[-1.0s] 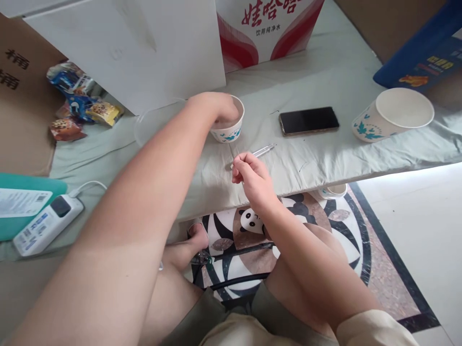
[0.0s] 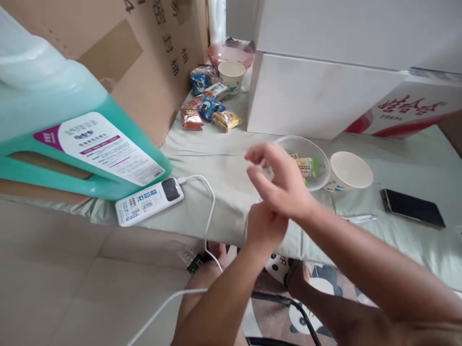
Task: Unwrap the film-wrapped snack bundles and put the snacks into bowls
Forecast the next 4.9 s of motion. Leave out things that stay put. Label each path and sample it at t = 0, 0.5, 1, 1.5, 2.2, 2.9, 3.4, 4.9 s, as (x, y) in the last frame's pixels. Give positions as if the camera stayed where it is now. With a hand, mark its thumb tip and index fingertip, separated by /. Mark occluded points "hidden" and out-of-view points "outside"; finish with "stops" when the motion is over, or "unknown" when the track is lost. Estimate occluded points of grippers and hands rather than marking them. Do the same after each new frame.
yellow snack packet bundle: (227, 120) (227, 120) (227, 120) (242, 138) (271, 172) (269, 173) (299, 205) (318, 227)
white utility knife: (359, 219) (359, 219) (359, 219) (359, 219) (359, 219) (359, 219) (359, 219) (383, 222)
blue snack bundle: (210, 109) (210, 109) (210, 109) (240, 169) (239, 178) (231, 174) stops
blue snack bundle: (201, 81) (198, 81) (203, 102) (213, 133) (215, 129) stops
red-brown snack bundle: (192, 119) (192, 119) (192, 141) (185, 165) (186, 161) stops
orange-pink snack bundle: (192, 104) (192, 104) (201, 125) (214, 161) (221, 153) stops
white snack bundle: (216, 90) (223, 103) (231, 116) (240, 131) (240, 137) stops
brown and white snack bundle: (204, 70) (204, 70) (203, 86) (212, 113) stops
left hand: (289, 207)/(280, 220) (243, 176)/(238, 195) (209, 179)/(213, 188) (211, 175)/(212, 184) (224, 169)/(222, 183) (272, 186)/(269, 172) (303, 214)/(284, 201) (327, 239)/(320, 218)
right hand: (249, 167)/(243, 163) (189, 96)/(193, 82) (197, 118)/(198, 109) (207, 146)/(207, 136) (259, 194)/(241, 181) (289, 233)/(279, 222) (347, 245)/(355, 224) (399, 221)/(385, 215)

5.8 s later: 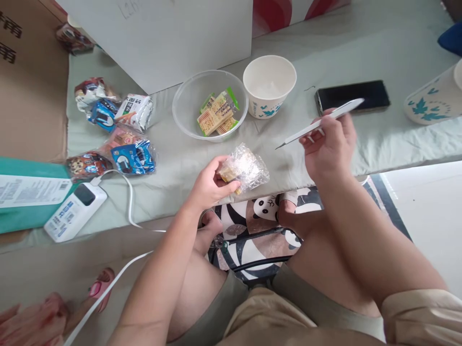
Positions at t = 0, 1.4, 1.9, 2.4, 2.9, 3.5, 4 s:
yellow snack packet bundle: (242, 170) (238, 158) (241, 154) (239, 157) (236, 160) (242, 156) (242, 167)
white utility knife: (321, 123) (290, 138) stops
left hand: (240, 184)/(233, 163) (232, 171)/(229, 157) (234, 164)/(232, 153) (234, 167)/(232, 155) (240, 174)/(221, 157) (201, 165)/(215, 160) (202, 163)/(214, 159)
right hand: (317, 119)/(317, 115) (238, 171)/(242, 151) (243, 165)/(245, 153) (240, 167)/(245, 157) (237, 176)/(250, 159) (249, 166)/(260, 138) (261, 159)/(256, 158)

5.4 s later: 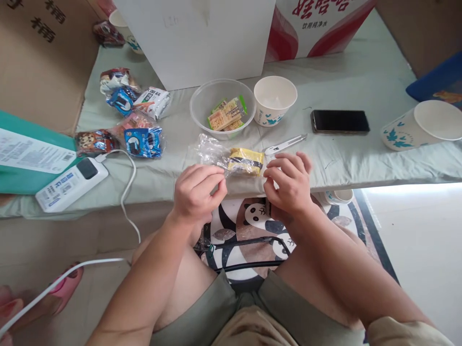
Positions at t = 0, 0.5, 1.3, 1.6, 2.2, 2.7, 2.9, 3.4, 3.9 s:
clear plastic film sheet: (215, 156) (232, 191) (223, 174) (223, 176) (222, 177) (227, 178) (232, 172) (237, 176) (232, 179)
yellow snack packet bundle: (245, 161) (243, 166) (244, 164) (244, 170) (244, 171) (251, 162) (263, 158) (325, 136) (256, 82)
left hand: (221, 180)/(227, 183) (224, 173)/(228, 159) (216, 149)/(210, 162) (222, 154)/(217, 164) (224, 162)/(221, 166) (218, 161)/(214, 166) (211, 158)/(206, 165) (213, 158)/(209, 164) (216, 159)/(213, 166)
right hand: (270, 176)/(265, 179) (268, 179)/(258, 172) (247, 186)/(250, 166) (240, 192)/(246, 155) (245, 189)/(242, 164) (254, 174)/(253, 155) (272, 156)/(266, 153) (329, 136)/(324, 140) (274, 65)/(265, 82)

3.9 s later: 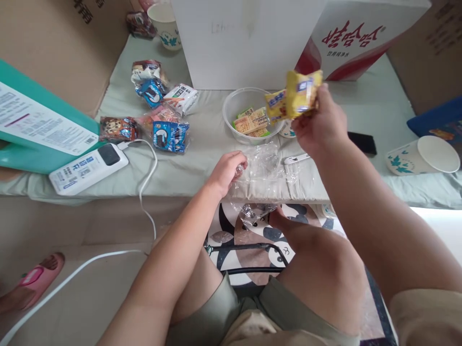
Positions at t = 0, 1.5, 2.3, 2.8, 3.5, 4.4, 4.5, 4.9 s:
clear plastic film sheet: (260, 181) (263, 185) (259, 172) (273, 173) (266, 166) (274, 166) (274, 169) (264, 174)
yellow snack packet bundle: (296, 96) (260, 119) stops
left hand: (247, 160)/(242, 167) (234, 153)/(234, 159) (219, 130)/(215, 140) (242, 161)/(230, 157) (228, 145)/(216, 144) (222, 161)/(221, 160) (219, 161)/(223, 159) (230, 158)/(221, 148)
right hand: (313, 84)/(301, 97) (292, 159)/(291, 164) (295, 164)/(295, 161) (315, 156)/(318, 156) (313, 159)/(318, 164) (319, 167)/(327, 174) (320, 168)/(327, 174) (304, 171)/(309, 157)

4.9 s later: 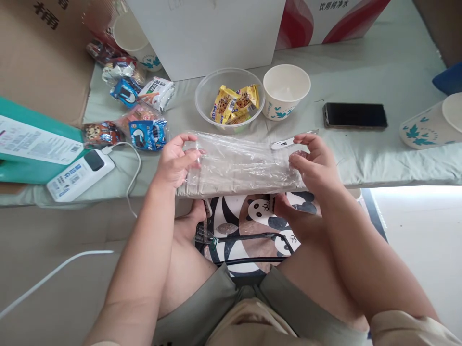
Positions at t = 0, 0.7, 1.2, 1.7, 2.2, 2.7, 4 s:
clear plastic film sheet: (244, 165) (238, 172) (253, 165) (245, 163) (239, 175) (247, 181) (292, 64)
left hand: (203, 153)/(195, 142) (215, 160)/(216, 134) (244, 167)/(225, 138) (229, 178)/(230, 177) (229, 159)/(224, 159) (225, 166)/(223, 171) (248, 169)/(244, 173)
right hand: (290, 158)/(294, 140) (252, 180)/(250, 155) (274, 158)/(278, 135) (263, 174)/(261, 176) (255, 174)/(256, 171) (273, 166)/(266, 170) (301, 78)/(300, 73)

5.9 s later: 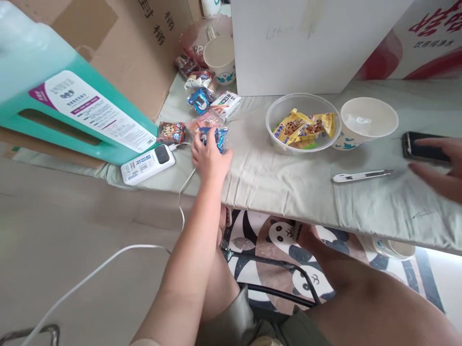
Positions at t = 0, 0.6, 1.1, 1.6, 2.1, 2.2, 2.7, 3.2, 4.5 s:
white utility knife: (361, 176) (349, 178) (325, 206) (332, 203) (386, 194) (391, 198) (393, 181) (382, 195) (351, 176)
blue snack bundle: (212, 138) (270, 174) (310, 192) (313, 183) (296, 178) (297, 178) (298, 177) (299, 178) (304, 180)
left hand: (226, 147)/(215, 131) (261, 159)/(262, 150) (299, 205)/(297, 174) (313, 196)/(297, 170) (297, 172)/(274, 150) (297, 171)/(280, 157) (295, 190)/(288, 161) (300, 191)/(289, 163) (296, 189)/(295, 167)

